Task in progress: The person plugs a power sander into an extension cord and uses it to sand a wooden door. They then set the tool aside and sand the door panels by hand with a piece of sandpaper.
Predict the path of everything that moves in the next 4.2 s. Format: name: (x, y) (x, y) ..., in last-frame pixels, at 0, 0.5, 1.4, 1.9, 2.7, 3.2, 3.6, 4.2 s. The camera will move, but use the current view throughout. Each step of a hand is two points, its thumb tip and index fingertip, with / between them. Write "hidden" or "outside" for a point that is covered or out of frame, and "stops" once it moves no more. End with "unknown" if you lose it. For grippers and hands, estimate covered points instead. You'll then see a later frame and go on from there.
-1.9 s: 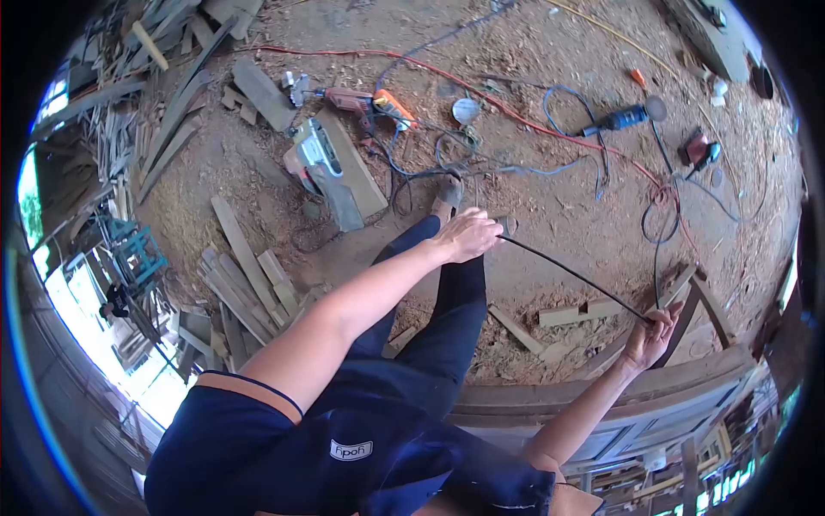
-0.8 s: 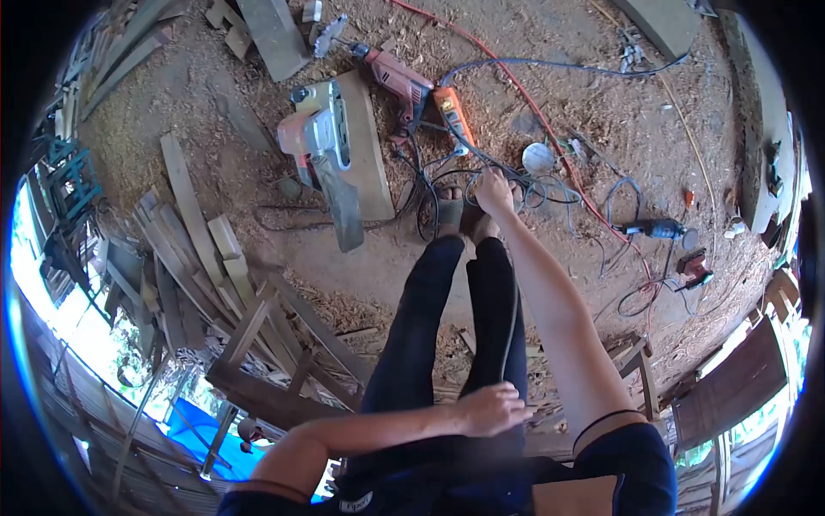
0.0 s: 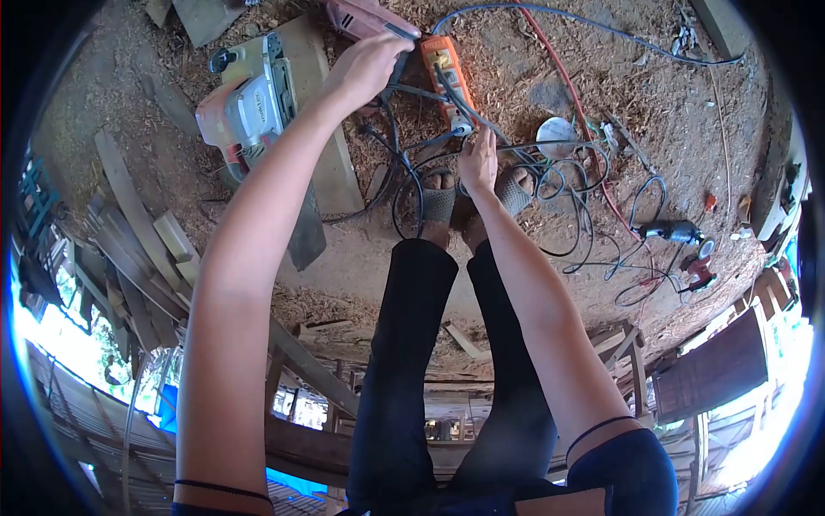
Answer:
black power cord with plug: (554, 219) (510, 119) (504, 87) (512, 82) (495, 129) (559, 335) (575, 369) (585, 376)
orange power strip: (447, 83) (448, 73) (460, 65) (461, 64) (479, 85) (476, 91) stops
left hand: (397, 51)/(410, 44) (441, 55)/(452, 54) (434, 67)/(460, 54) (443, 56)/(460, 52) (441, 58)/(460, 53) (461, 265)/(525, 241) (549, 359)/(524, 366) (533, 338)/(505, 351)
right hand: (469, 142)/(479, 119) (449, 104)/(456, 90) (466, 81)/(478, 87) (465, 72)/(466, 75) (412, 120)/(427, 121) (572, 411)/(542, 419) (578, 424)/(577, 402) (534, 267)/(539, 256)

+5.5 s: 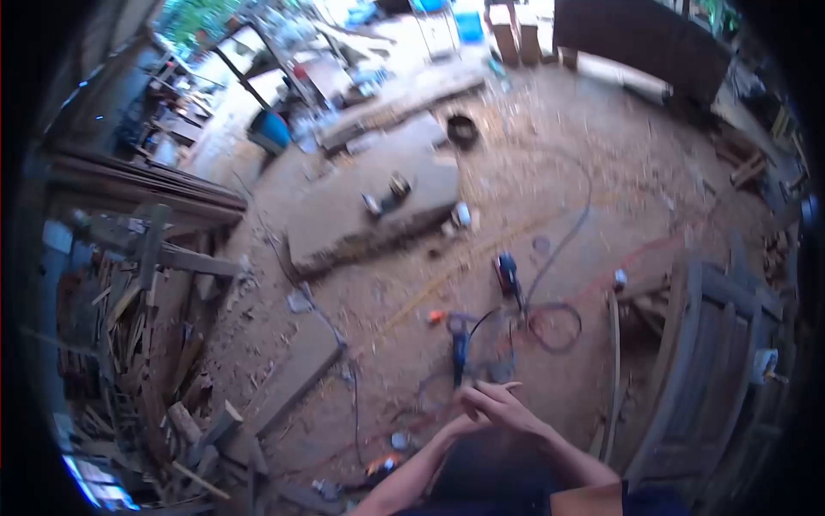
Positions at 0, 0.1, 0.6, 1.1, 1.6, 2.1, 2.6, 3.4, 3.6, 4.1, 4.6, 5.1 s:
red and black power sander: (507, 272) (507, 272) (505, 270) (513, 272) (602, 324) (653, 487) (642, 467) (687, 353) (695, 348) (635, 472) (624, 500) (624, 501)
black power cord with plug: (480, 325) (489, 329) (487, 371) (493, 365) (491, 396) (567, 415) (564, 431) (623, 355) (625, 369) (599, 445) (588, 426) (375, 409)
left hand: (500, 393)/(505, 392) (501, 387)/(503, 392) (486, 403)/(491, 419) (494, 401)/(497, 411) (469, 356)/(472, 378) (550, 338)/(530, 363) (580, 394)/(574, 419) (635, 372)/(635, 388) (637, 384)/(637, 393) (609, 467)/(609, 472) (609, 435)/(614, 427) unknown
right hand: (468, 394)/(464, 408) (456, 355)/(445, 372) (510, 289)/(522, 287) (512, 280)/(514, 283) (616, 348)/(615, 353) (640, 514)/outside (638, 501)/(642, 498) (689, 370)/(688, 383) (695, 363)/(692, 382) (625, 498)/(625, 502) outside outside

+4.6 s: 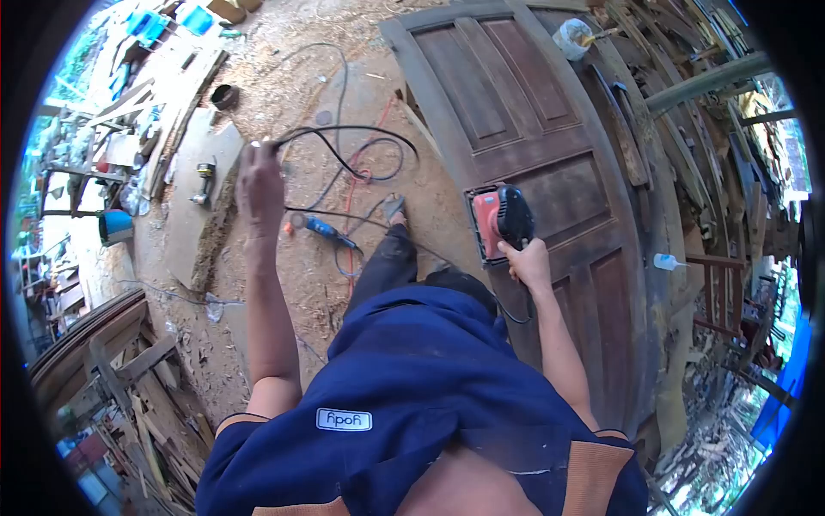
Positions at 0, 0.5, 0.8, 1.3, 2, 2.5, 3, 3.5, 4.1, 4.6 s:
red and black power sander: (501, 221) (499, 225) (500, 221) (500, 222) (445, 85) (436, 66) (479, 170) (438, 50) (483, 83) (475, 67)
black power cord with plug: (322, 174) (204, 282) (386, 359) (433, 445) (412, 200) stops
right hand: (502, 244)/(514, 259) (500, 242)/(512, 258) (496, 243)/(513, 246) (495, 244)/(514, 245) (439, 98)/(459, 113) (434, 81)/(454, 90) (482, 195)/(501, 190) (439, 62)/(460, 69) (484, 98)/(508, 101) (479, 82)/(500, 86)

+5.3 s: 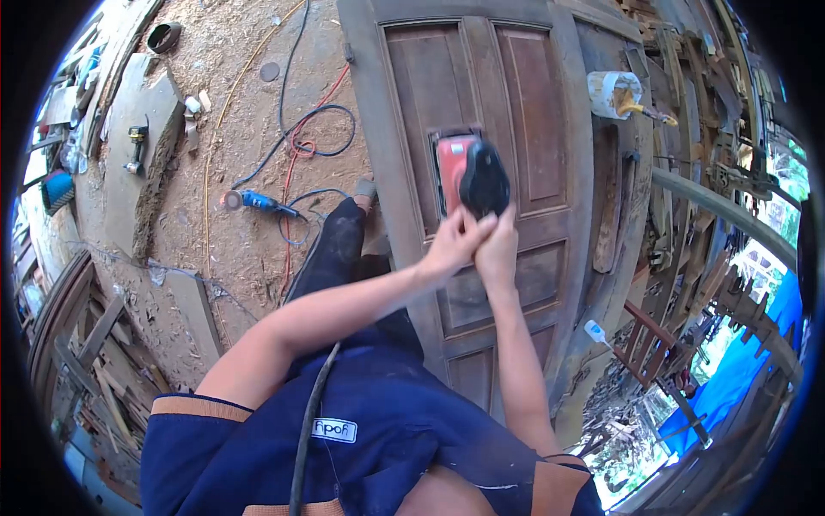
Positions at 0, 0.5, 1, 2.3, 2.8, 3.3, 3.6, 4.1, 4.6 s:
red and black power sander: (470, 175) (454, 68) (465, 185) (457, 111) (510, 169) (523, 136) (496, 15) (520, 162) (519, 103)
left hand: (492, 219)/(474, 232) (478, 95)/(470, 116) (486, 222)/(470, 236) (478, 145)/(461, 164) (531, 219)/(519, 231) (409, 152)/(351, 125) stops
right hand: (469, 210)/(497, 203) (458, 94)/(486, 100) (463, 217)/(491, 209) (462, 141)/(485, 143) (510, 206)/(531, 206) (519, 158)/(543, 160) (491, 22)/(522, 29) (519, 187)/(540, 183) (517, 127)/(542, 127)

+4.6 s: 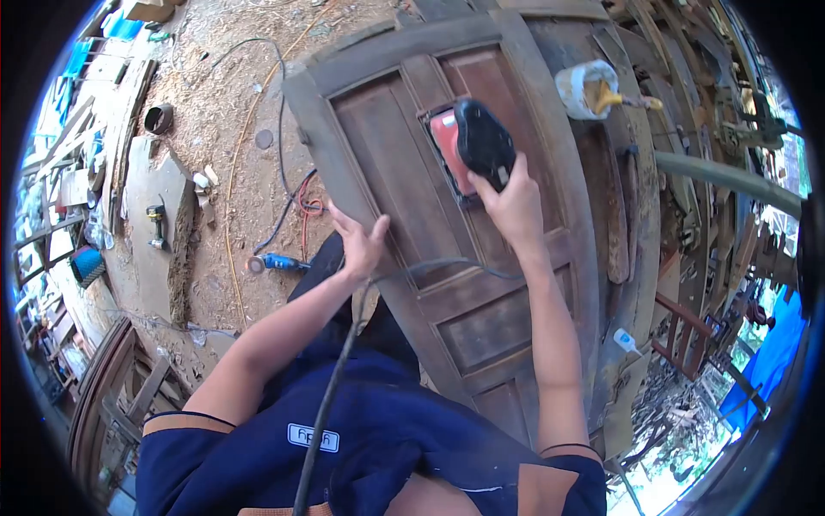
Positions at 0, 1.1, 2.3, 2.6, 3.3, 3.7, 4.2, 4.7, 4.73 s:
red and black power sander: (470, 146) (398, 49) (494, 20) (401, 23) (506, 15) (491, 29) (514, 121) (526, 163) (527, 163)
left hand: (387, 218)/(327, 201) (375, 70)/(357, 60) (470, 26)/(452, 19) (372, 37)/(357, 36) (486, 19)/(468, 12) (474, 39)/(450, 40) (556, 158)/(545, 164) (488, 215)/(496, 213) (481, 208)/(488, 205)
right hand: (472, 174)/(504, 163) (311, 103)/(347, 73) (468, 141)/(498, 123) (475, 140)/(505, 125) unknown

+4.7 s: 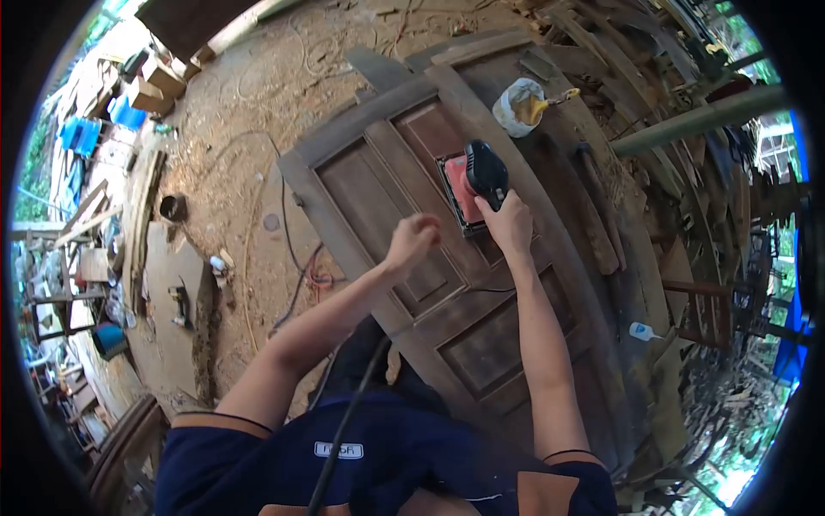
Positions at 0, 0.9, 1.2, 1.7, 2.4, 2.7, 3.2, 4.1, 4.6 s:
red and black power sander: (474, 182) (434, 115) (463, 160) (479, 186) (488, 177) (559, 213) (557, 209) (482, 98) (580, 278)
white putty tub with yellow-handled tool: (520, 107) (520, 107) (520, 107) (520, 107) (520, 107) (520, 107) (531, 92) stops
left hand: (445, 228)/(452, 225) (456, 117)/(466, 137) (493, 170)/(502, 191) (511, 204)/(505, 232) (522, 187)/(527, 220) (525, 227)/(504, 238) (521, 93)/(506, 77) (500, 149)/(492, 149) (565, 339)/(563, 329)
right hand: (478, 201)/(502, 200) (450, 131)/(467, 135) (479, 180)/(496, 184) (501, 209)/(512, 206) (507, 195)/(525, 196) (567, 236)/(585, 234) (564, 230)/(580, 227) (485, 114)/(502, 108) (586, 299)/(598, 291)

